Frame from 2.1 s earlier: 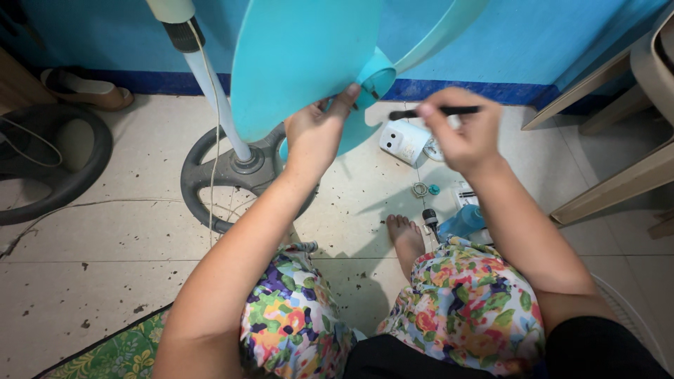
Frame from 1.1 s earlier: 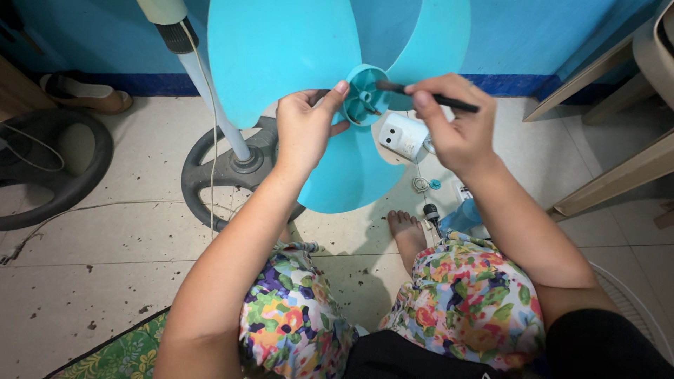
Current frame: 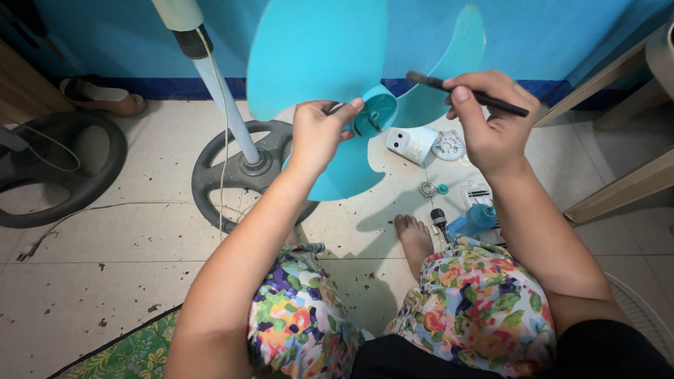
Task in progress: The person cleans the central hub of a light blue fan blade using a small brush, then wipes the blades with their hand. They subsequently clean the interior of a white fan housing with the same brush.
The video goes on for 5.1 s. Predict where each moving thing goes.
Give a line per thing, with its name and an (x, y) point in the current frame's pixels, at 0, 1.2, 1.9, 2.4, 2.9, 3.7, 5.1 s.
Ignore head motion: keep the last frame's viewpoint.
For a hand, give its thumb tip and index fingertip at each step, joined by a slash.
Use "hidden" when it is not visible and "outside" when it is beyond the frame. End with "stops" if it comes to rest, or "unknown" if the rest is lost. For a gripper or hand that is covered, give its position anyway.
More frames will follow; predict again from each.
light blue fan blade: (373, 112) (339, 75) (337, 49) (322, 43) (310, 38) (351, 43) (325, 50)
small black brush: (467, 94) (536, 72) (458, 102) (441, 176) (413, 191) (473, 104) (473, 105)
left hand: (359, 102)/(357, 110) (344, 99)/(366, 90) (348, 97)/(376, 78) (339, 90)/(360, 79) (335, 87)/(356, 71) (362, 99)/(370, 51) (319, 62)/(361, 48)
right hand: (456, 87)/(452, 89) (546, 76)/(531, 63) (458, 120)/(450, 110) (448, 159)/(440, 162) (441, 176)/(424, 173) (447, 83)/(428, 88) (471, 72)/(438, 78)

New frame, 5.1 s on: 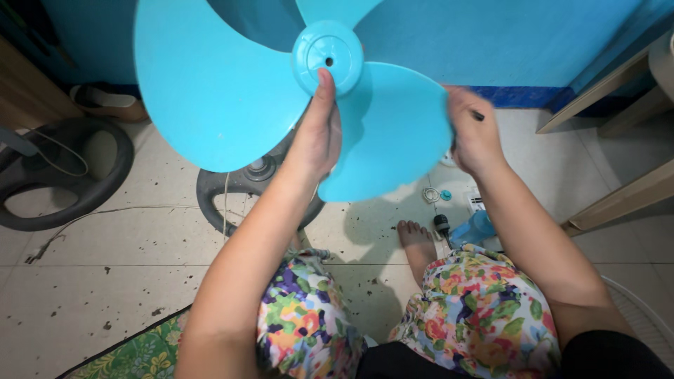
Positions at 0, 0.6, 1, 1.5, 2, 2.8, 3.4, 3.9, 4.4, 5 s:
light blue fan blade: (327, 61) (314, 56) (291, 60) (342, 62) (359, 61) (380, 77) (362, 81) (345, 83) (379, 101) (397, 141)
small black brush: (473, 114) (399, 111) (435, 127) (311, 173) hidden hidden (409, 38) outside (496, 100) (485, 49)
left hand: (322, 74)/(363, 59) (326, 63)/(372, 77) (299, 69)/(337, 59) (359, 71)/(394, 74) (379, 78)/(409, 81) (387, 109)/(395, 94) (376, 101)/(390, 78) (364, 96)/(373, 78) (357, 99)/(396, 72) (384, 135)/(420, 122)
right hand: (471, 82)/(439, 87) (416, 131)/(405, 115) (457, 130)/(439, 126) (334, 193)/(322, 179) (338, 196)/(319, 185) (311, 198)/(285, 179) (434, 46)/(420, 38) outside (501, 109)/(489, 93) (502, 57)/(485, 49)

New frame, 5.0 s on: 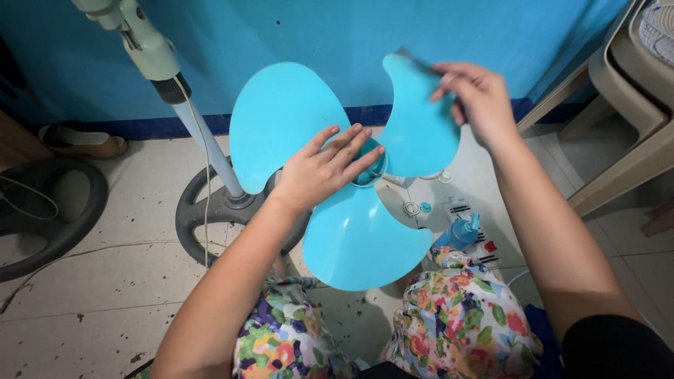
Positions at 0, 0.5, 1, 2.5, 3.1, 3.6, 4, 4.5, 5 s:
light blue fan blade: (360, 161) (350, 150) (324, 126) (382, 200) (381, 196) (399, 175) (345, 121) (366, 120) (405, 126)
small black brush: (432, 72) (436, 124) (439, 166) (330, 148) (317, 167) (425, 132) (500, 167) (437, 190) (476, 189)
left hand: (347, 156)/(379, 142) (330, 152)/(360, 130) (312, 132)/(325, 102) (378, 199)/(404, 189) (367, 200)/(400, 187) (385, 174)/(414, 157) (355, 134)/(358, 133) (374, 122)/(371, 121) (361, 173)/(352, 172)
right hand: (447, 78)/(432, 72) (458, 146)/(449, 143) (456, 190)/(444, 183) (342, 143)/(333, 138) (336, 165)/(328, 159) (442, 140)/(434, 126) (496, 178)/(490, 173) (417, 199)/(412, 192) (450, 196)/(445, 191)

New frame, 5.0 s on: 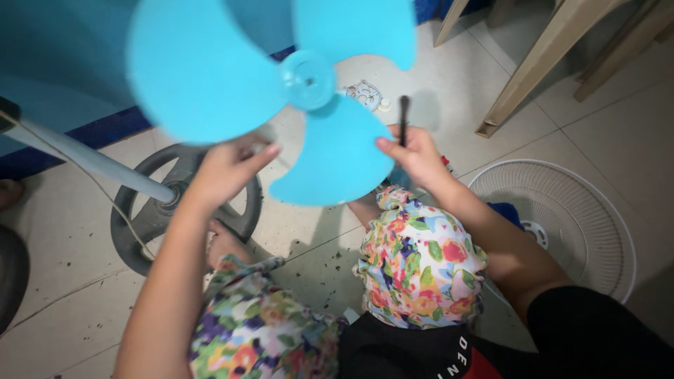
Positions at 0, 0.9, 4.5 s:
light blue fan blade: (309, 81) (537, 233) (451, 188)
small black brush: (403, 126) (583, 285) (398, 9)
left hand: (275, 152)/(268, 152) (214, 233)/(217, 250) (219, 325)/(240, 317)
right hand: (380, 142)/(374, 138) (558, 282)/(553, 287) outside

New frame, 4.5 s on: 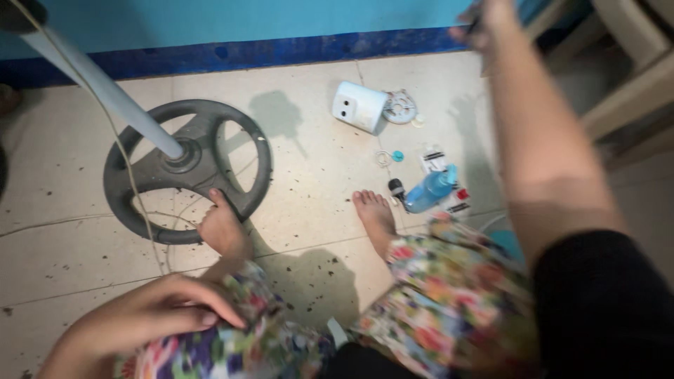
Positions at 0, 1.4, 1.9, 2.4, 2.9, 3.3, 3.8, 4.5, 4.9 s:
small black brush: (473, 25) (350, 166) (340, 183) (365, 174) (366, 173) (367, 189) (343, 125) (288, 142) (280, 129)
white plastic motor housing: (360, 107) (285, 98) (263, 126) (274, 128) (300, 137) (267, 99) (198, 92) (260, 101) (275, 105)
left hand: (214, 326)/(238, 322) (199, 93)/(253, 93) (162, 91)/(256, 110) (183, 94)/(257, 105) (209, 93)/(268, 110) (183, 89)/(240, 97) (99, 96)/(161, 63) (173, 91)/(239, 99) (193, 84)/(254, 97)
right hand: outside/(462, 1) (343, 126)/(334, 124) (341, 145)/(315, 143) (351, 131)/(303, 124) (356, 157)/(307, 136) (343, 144)/(304, 134) (345, 157)/(328, 136) (287, 156)/(273, 138) (277, 141)/(273, 125)

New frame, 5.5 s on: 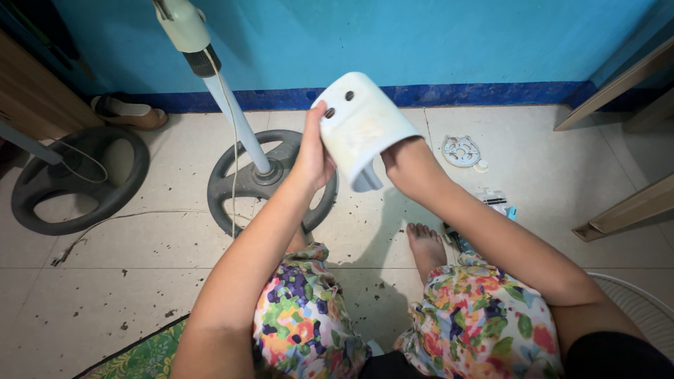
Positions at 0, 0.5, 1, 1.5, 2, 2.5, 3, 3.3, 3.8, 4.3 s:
small black brush: (380, 148) (384, 148) (382, 149) (384, 134) (381, 133) (371, 142) (365, 145) (367, 134) hidden hidden
white plastic motor housing: (364, 126) (360, 121) (369, 125) (369, 122) (367, 126) (368, 129) (367, 128) (361, 129) (302, 114) (305, 110)
left hand: (319, 103)/(348, 104) (311, 101)/(335, 102) (315, 101)/(342, 105) (318, 101)/(343, 109) (316, 103)/(345, 108) (318, 103)/(355, 105) (317, 103)/(355, 106) (314, 105)/(354, 107) (303, 109)/(331, 103) (309, 112)/(327, 104)
right hand: (380, 148)/(372, 138) (381, 149)/(377, 143) (373, 148)/(368, 142) (373, 139)/(370, 133) (376, 137)/(372, 125) (360, 147)/(353, 137) (361, 154)/(355, 146) (359, 152)/(356, 145) (312, 133)/(304, 130) (304, 133)/(300, 129)

